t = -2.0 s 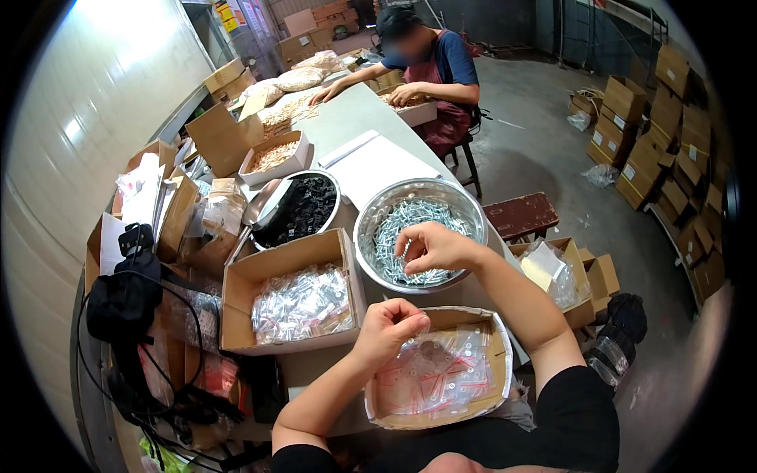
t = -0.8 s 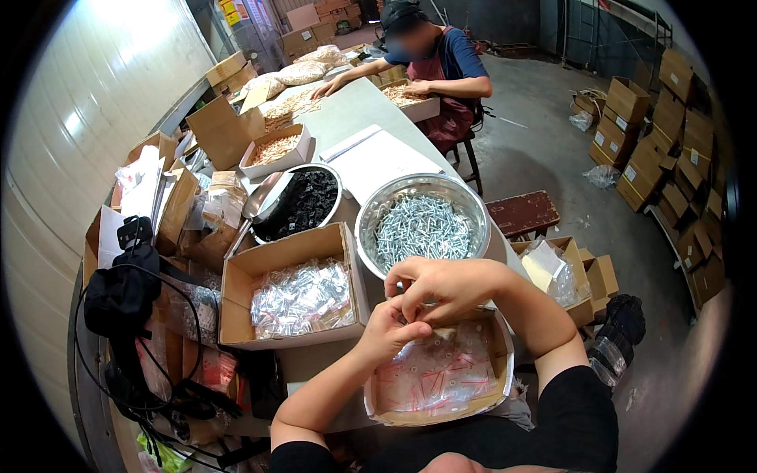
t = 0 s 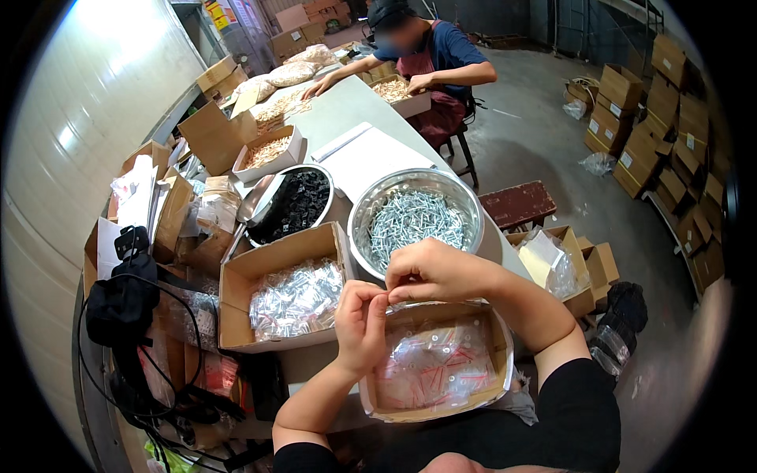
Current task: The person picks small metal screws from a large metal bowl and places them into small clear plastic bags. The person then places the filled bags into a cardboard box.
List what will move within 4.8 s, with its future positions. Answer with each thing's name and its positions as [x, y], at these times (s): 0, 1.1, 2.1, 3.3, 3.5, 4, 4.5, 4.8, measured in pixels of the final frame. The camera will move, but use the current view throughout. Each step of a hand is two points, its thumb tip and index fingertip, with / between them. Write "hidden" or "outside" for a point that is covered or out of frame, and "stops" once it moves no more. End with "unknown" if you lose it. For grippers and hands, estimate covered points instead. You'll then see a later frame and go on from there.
small clear plastic bag: hidden [447, 348] [427, 330] [422, 330] [421, 329] [417, 323] [414, 316] [407, 316]
pinch of metal screws: hidden hidden hidden hidden hidden [401, 264] [404, 245] [397, 296]
left hand: [383, 295]/[383, 298] [440, 381]/[449, 366] [432, 325]/[430, 319] [440, 329]/[422, 327] [439, 330]/[422, 328] [434, 319]/[418, 322] [430, 311]/[419, 317] [431, 317]/[423, 315]
right hand: [396, 300]/[401, 289] [422, 270]/[407, 260] [414, 268]/[415, 260] [420, 256]/[417, 252] [420, 266]/[416, 263] [408, 269]/[405, 265] [407, 248]/[407, 245] [403, 305]/[401, 304]

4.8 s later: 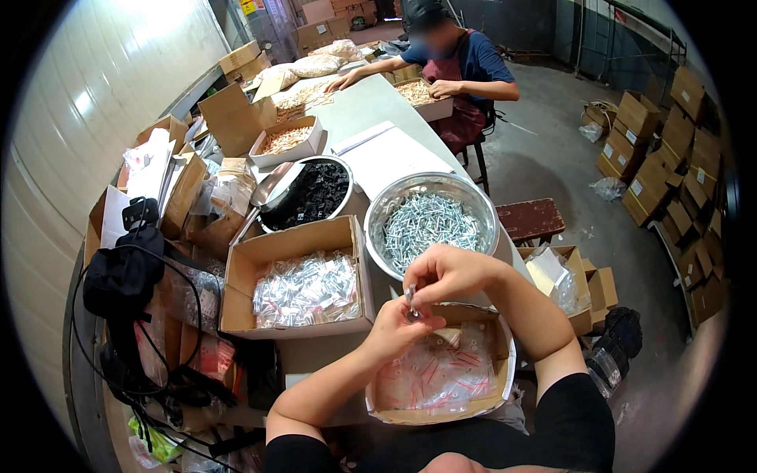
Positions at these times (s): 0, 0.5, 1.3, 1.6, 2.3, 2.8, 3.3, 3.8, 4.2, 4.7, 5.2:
small clear plastic bag: [415, 317] [416, 317] [412, 305] [364, 278] hidden hidden hidden hidden hidden hidden hidden
small clear plastic bag: hidden hidden hidden hidden hidden [431, 357] [432, 340] [443, 337] [436, 330] [437, 324] [433, 319]
pinch of metal screws: [410, 296] [414, 313] hidden hidden hidden hidden hidden hidden hidden hidden hidden
left hand: [439, 320]/[431, 317] [434, 321]/[434, 302] [404, 291]/[409, 298] [345, 270]/[352, 277] [425, 354]/[439, 335] [421, 354]/[427, 346] [438, 335]/[437, 329] [442, 337]/[451, 328] [439, 326]/[429, 322] [439, 322]/[435, 318] [435, 316]/[434, 314]
right hand: [416, 305]/[413, 303] [429, 317]/[416, 310] [413, 297]/[415, 288] [422, 271]/[427, 268] [435, 272]/[419, 241] [435, 270]/[431, 253] [431, 255]/[415, 239] [436, 264]/[421, 249] [437, 262]/[419, 245] [436, 254]/[430, 249] [445, 247]/[438, 243]

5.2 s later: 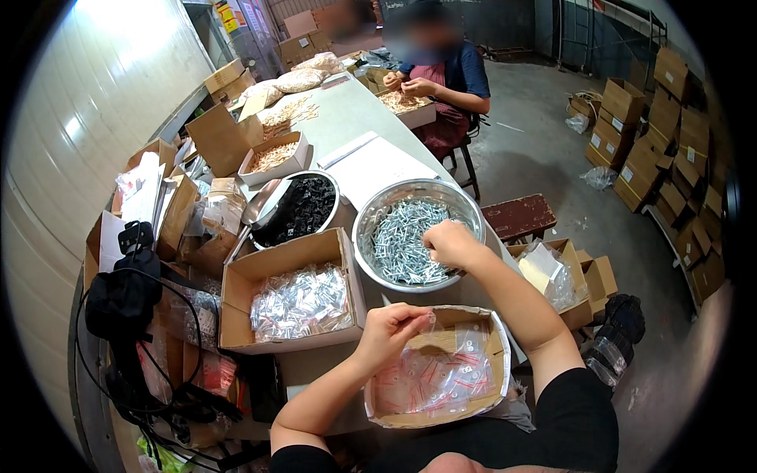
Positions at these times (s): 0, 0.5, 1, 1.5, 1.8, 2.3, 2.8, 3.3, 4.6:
small clear plastic bag: [426, 323] [420, 323] [416, 323] [408, 314] [406, 318] [403, 306] [402, 323] hidden hidden
pinch of metal screws: [427, 251] [420, 243] [425, 244] [403, 304] [401, 315] hidden hidden hidden hidden
left hand: [428, 320]/[427, 319] [432, 322]/[419, 326] [436, 325]/[420, 323] [428, 318]/[424, 312] [431, 323]/[433, 305] [400, 297]/[404, 290] [391, 304]/[393, 307] [435, 357]/[449, 344] [430, 330]/[440, 321]
right hand: [435, 252]/[428, 248] [425, 245]/[422, 238] [432, 246]/[429, 243] [418, 303]/[410, 299] [417, 322]/[404, 311] [411, 307]/[414, 292] [398, 311]/[407, 305] [427, 247]/[426, 235] [438, 255]/[429, 251]

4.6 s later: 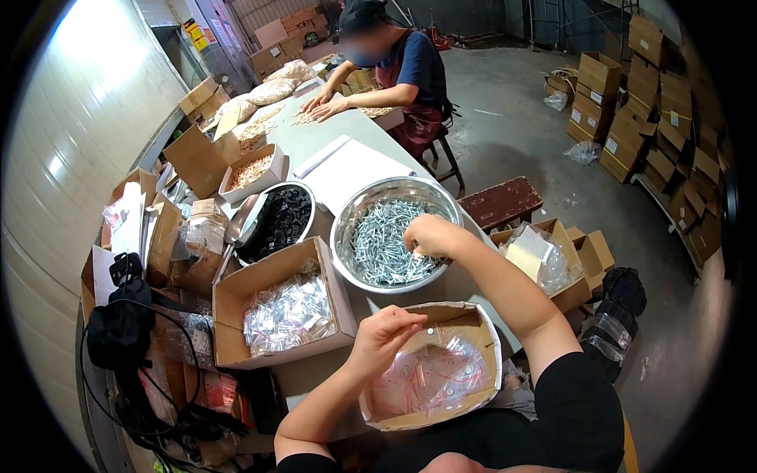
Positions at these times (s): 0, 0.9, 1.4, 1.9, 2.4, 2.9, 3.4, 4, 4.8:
small clear plastic bag: [423, 333] [420, 338] [412, 337] [394, 315] [388, 312] [388, 318] [393, 322] [383, 323] [376, 326]
pinch of metal screws: hidden [405, 238] [400, 245] [385, 300] [383, 304] [384, 314] hidden hidden hidden
left hand: [416, 329]/[425, 319] [418, 331]/[422, 327] [416, 329]/[415, 329] [408, 320]/[407, 302] [404, 314]/[405, 294] [408, 319]/[406, 309] [417, 326]/[414, 302] [400, 320]/[394, 324] [352, 315]/[391, 327]
right hand: [420, 251]/[411, 249] [412, 239]/[401, 237] [405, 244]/[395, 246] [393, 291]/[380, 295] [392, 294]/[383, 291] [398, 304]/[389, 297] [392, 325]/[377, 314] [411, 257]/[411, 246] [395, 263]/[384, 256]

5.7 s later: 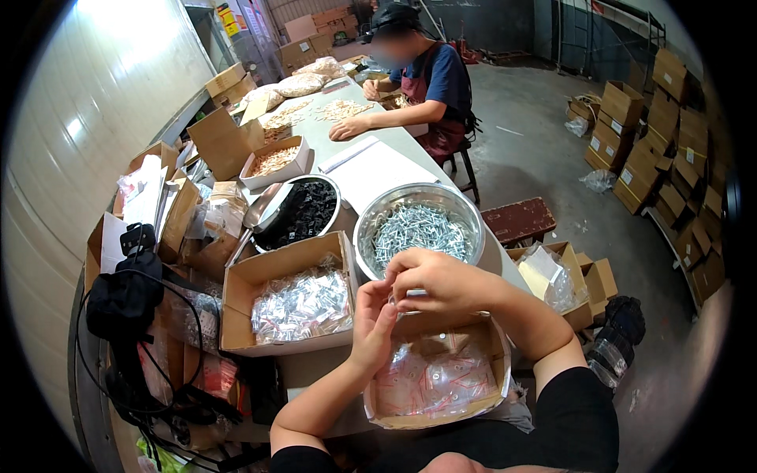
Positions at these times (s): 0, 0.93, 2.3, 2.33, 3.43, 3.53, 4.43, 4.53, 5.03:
small clear plastic bag: hidden hidden [432, 357] [430, 354] [430, 328] [430, 326] [413, 331] [411, 329] [409, 321]
pinch of metal screws: hidden hidden hidden hidden [425, 240] [423, 245] [416, 272] [418, 281] [411, 314]
left hand: [387, 301]/[396, 287] [389, 303]/[385, 306] [433, 351]/[431, 342] [433, 349]/[429, 341] [427, 326]/[428, 322] [426, 325]/[427, 322] [419, 320]/[420, 318] [421, 317]/[419, 320] [432, 326]/[430, 314]
right hand: [403, 312]/[402, 300] [398, 306]/[400, 298] [437, 276]/[432, 256] [436, 275]/[431, 255] [430, 249]/[424, 245] [427, 247]/[420, 243] [424, 272]/[413, 267] [426, 282]/[415, 276] [424, 309]/[413, 307]

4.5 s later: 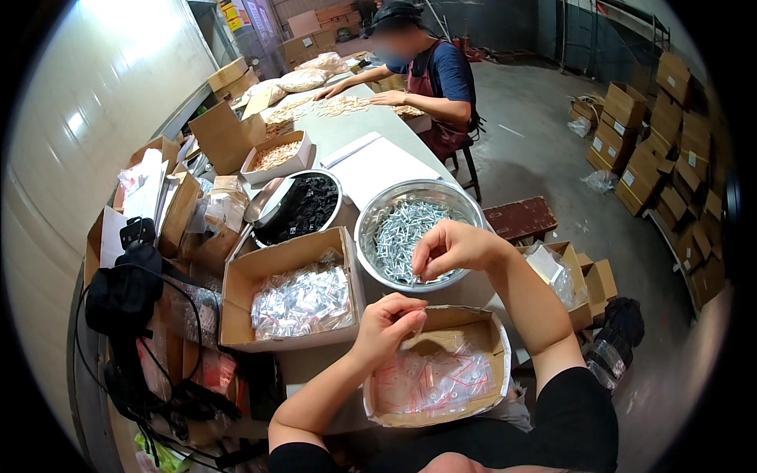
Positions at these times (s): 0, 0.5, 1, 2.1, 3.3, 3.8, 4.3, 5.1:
small clear plastic bag: [412, 326] [410, 318] [403, 322] [402, 313] hidden hidden hidden hidden
small clear plastic bag: hidden hidden hidden hidden [457, 353] [432, 344] [432, 335] [420, 336]
pinch of metal screws: [420, 278] [412, 311] hidden hidden hidden hidden hidden hidden
left hand: [422, 315]/[420, 317] [433, 324]/[431, 311] [427, 327]/[427, 310] [391, 303]/[387, 306] [438, 359]/[457, 346] [436, 343]/[428, 338] [433, 330]/[430, 329] [427, 319]/[433, 314]
right hand: [428, 279]/[416, 273] [425, 307]/[415, 304] [416, 332]/[403, 321] [410, 309]/[414, 300] [438, 276]/[435, 259] [437, 266]/[432, 262] [431, 250]/[428, 250] [433, 249]/[428, 249]

